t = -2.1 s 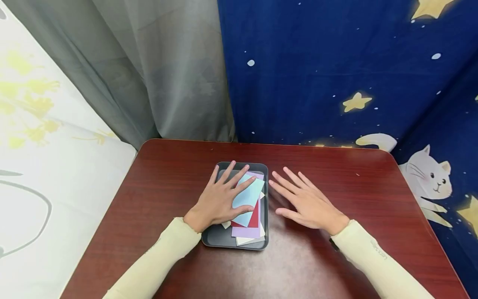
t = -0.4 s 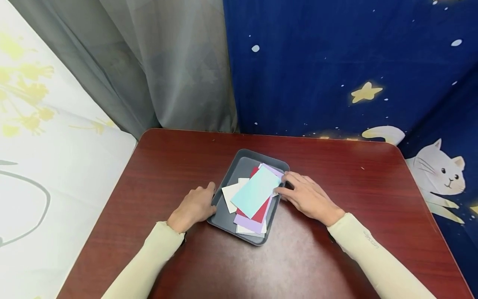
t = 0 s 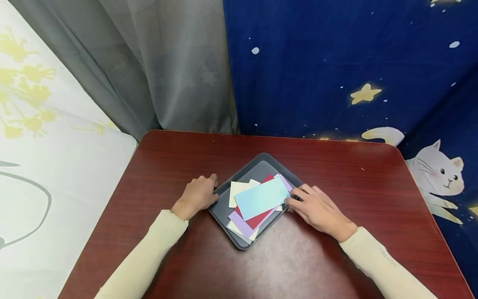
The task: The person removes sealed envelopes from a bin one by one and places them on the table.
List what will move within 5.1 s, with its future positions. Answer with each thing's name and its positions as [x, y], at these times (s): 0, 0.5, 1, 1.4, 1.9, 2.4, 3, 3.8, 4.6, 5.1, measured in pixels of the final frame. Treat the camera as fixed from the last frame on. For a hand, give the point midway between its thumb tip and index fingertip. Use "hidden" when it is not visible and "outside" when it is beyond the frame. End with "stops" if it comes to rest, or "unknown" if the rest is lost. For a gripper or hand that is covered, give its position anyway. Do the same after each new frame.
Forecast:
dark gray plastic tray: [255, 200] [262, 204] [270, 212] stops
light blue envelope: [262, 198] [269, 207] [274, 217] [274, 218] [274, 218] [273, 219] [274, 219] [274, 216] [286, 180] [306, 166]
red envelope: [258, 217] [258, 223] [259, 230] [262, 231] [266, 235] stops
left hand: [212, 190] [221, 180] [232, 180] [235, 179] [221, 192] [222, 199] stops
right hand: [284, 208] [285, 228] [286, 248] [286, 252] [284, 224] [267, 229] [267, 230] [269, 224] [283, 189] [299, 171]

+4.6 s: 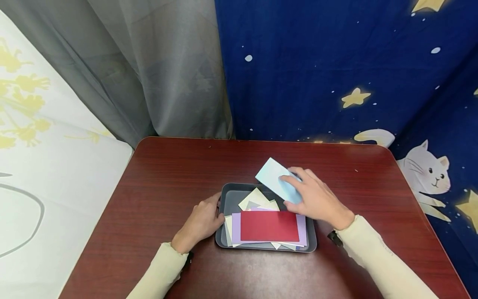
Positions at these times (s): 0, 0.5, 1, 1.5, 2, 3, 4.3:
light blue envelope: [282, 182] [301, 168] [309, 161] [307, 165] [308, 166] stops
right hand: [279, 191] [294, 173] [302, 162] [300, 163] [299, 166] [300, 164] [265, 232]

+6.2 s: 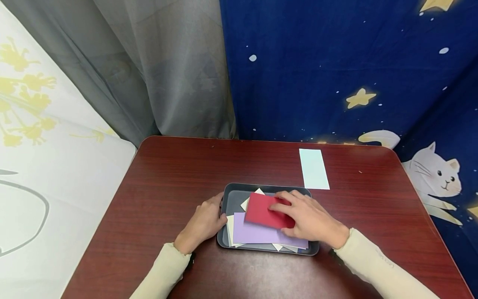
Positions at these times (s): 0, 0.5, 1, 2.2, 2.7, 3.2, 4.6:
red envelope: [274, 213] [286, 195] [295, 179] [325, 161] [337, 162] [342, 166] [342, 167]
right hand: [271, 220] [281, 203] [291, 189] [319, 167] [328, 165] [332, 169] [318, 172]

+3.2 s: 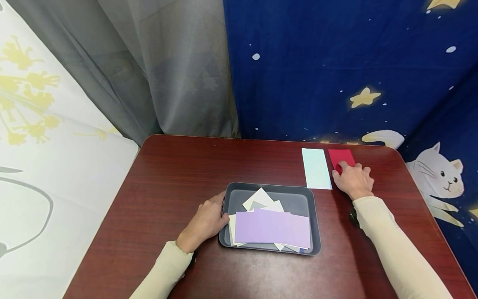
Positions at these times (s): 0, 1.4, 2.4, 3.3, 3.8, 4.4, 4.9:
lavender envelope: [264, 227] [264, 227] [264, 227] [264, 226] [265, 225] [268, 211] [277, 197]
right hand: [335, 168] [320, 172] [270, 209] [261, 234] [261, 233] [266, 220] [276, 206]

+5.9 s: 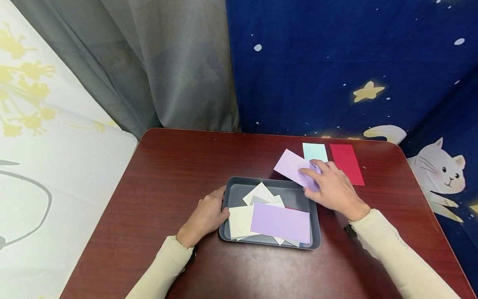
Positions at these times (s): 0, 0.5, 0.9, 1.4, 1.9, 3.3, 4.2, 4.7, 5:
lavender envelope: [300, 170] [314, 161] [332, 157] [353, 155] [371, 159] [377, 165] stops
right hand: [300, 181] [313, 172] [330, 167] [349, 163] [365, 164] [339, 172] [280, 218] [275, 229] [275, 229]

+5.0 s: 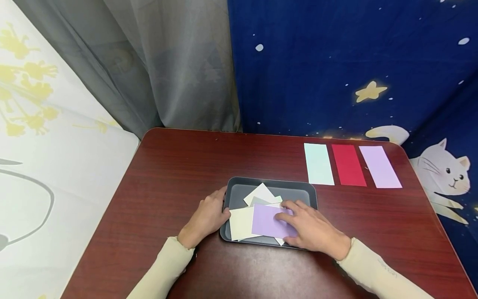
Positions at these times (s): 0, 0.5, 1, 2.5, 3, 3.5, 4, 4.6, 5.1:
lavender envelope: [282, 223] [281, 216] [292, 204] [334, 217] [331, 214] [330, 217] [331, 209] stops
right hand: [276, 230] [276, 224] [289, 213] [324, 215] [322, 215] [325, 213] [297, 208] [263, 219] [255, 223]

